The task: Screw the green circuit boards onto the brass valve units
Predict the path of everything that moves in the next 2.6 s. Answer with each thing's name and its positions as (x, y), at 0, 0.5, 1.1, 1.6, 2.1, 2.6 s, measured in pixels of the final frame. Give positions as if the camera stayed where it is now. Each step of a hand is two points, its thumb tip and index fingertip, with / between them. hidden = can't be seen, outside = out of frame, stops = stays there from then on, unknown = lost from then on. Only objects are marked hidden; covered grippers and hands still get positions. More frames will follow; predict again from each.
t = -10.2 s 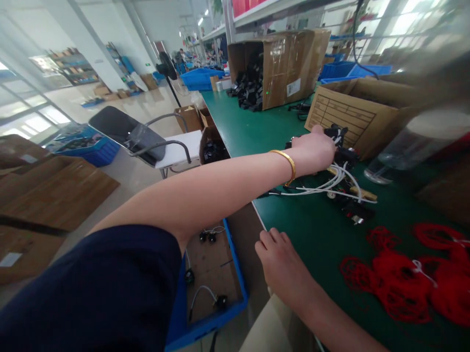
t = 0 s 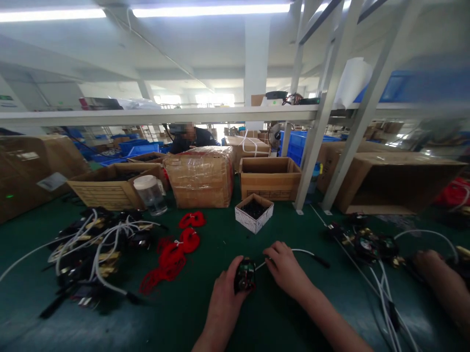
black and brass valve unit with green circuit board and white cable: (245, 275) (252, 267) stops
thin red rubber sealing ring: hidden hidden hidden (237, 271) (245, 287) (243, 282)
left hand: (246, 288)/(242, 258) (194, 277)/(193, 271) (184, 258)/(185, 264) (236, 261)/(232, 270) (238, 269)/(238, 277) (245, 276)/(247, 279)
right hand: (271, 259)/(264, 256) (275, 265)/(270, 257) (276, 263)/(270, 259) (261, 266)/(251, 257) (263, 265)/(248, 275) (248, 277)/(243, 282)

